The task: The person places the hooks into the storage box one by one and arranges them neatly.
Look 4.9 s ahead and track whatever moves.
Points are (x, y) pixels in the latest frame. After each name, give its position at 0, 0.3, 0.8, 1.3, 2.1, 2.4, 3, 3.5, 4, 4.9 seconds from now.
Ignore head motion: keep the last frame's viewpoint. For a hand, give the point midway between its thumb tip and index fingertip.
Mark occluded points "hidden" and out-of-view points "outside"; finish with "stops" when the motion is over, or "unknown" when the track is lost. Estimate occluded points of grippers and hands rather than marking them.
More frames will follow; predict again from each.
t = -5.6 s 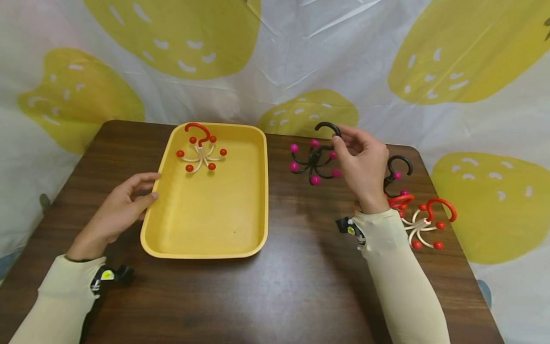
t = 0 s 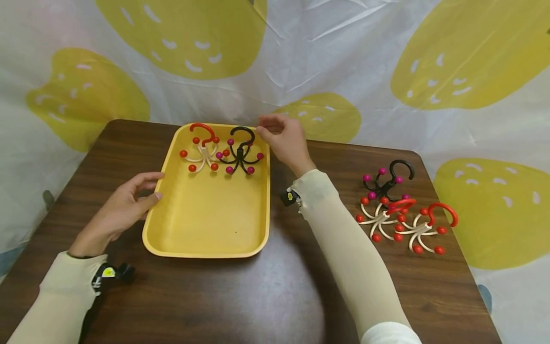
right hand: (262, 127) (270, 127) (290, 127) (323, 133) (370, 159) (388, 171) (405, 190) (403, 195) stops

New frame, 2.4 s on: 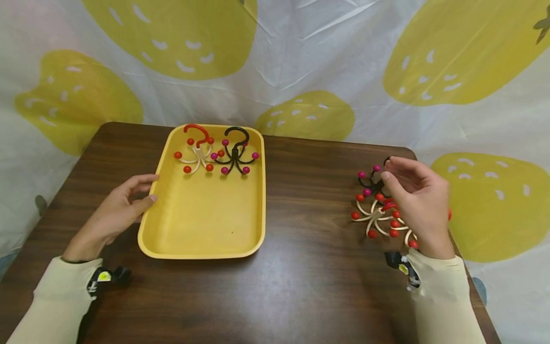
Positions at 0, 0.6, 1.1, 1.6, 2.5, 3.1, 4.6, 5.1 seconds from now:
red and cream hook with red ball tips: (376, 214) (376, 214) (376, 214) (377, 213) (376, 213) (374, 207) (347, 181) (333, 176)
right hand: (382, 168) (399, 187) (398, 191) (394, 195) (396, 194) (396, 188) (370, 156) (353, 146)

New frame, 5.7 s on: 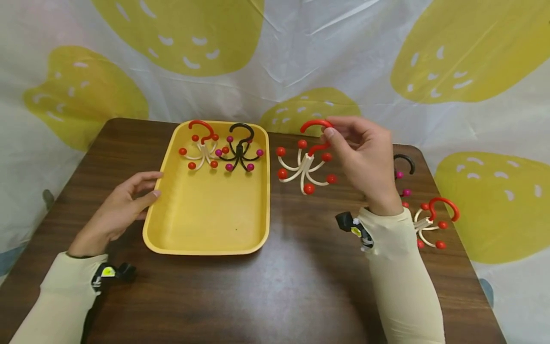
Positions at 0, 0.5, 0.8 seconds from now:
red and cream hook with red ball tips: (307, 162) (273, 158) (257, 160)
right hand: (325, 128) (289, 125) (270, 128)

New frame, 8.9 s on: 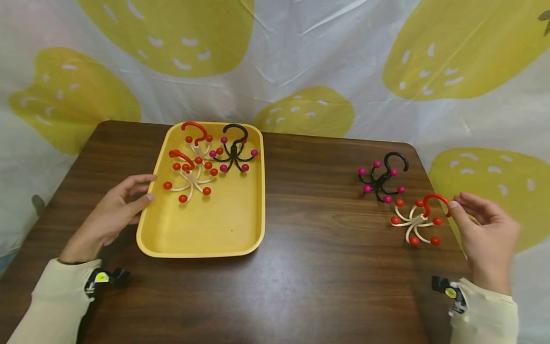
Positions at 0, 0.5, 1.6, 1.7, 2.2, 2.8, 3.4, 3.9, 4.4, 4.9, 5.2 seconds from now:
red and cream hook with red ball tips: (418, 220) (418, 220) (414, 213) (413, 211) (410, 199) (390, 188) (353, 173) (325, 164) (301, 162) (278, 161) (263, 161)
right hand: (445, 198) (428, 200) (432, 192) (431, 189) (429, 176) (410, 162) (373, 144) (342, 134) (314, 130) (286, 132) (269, 132)

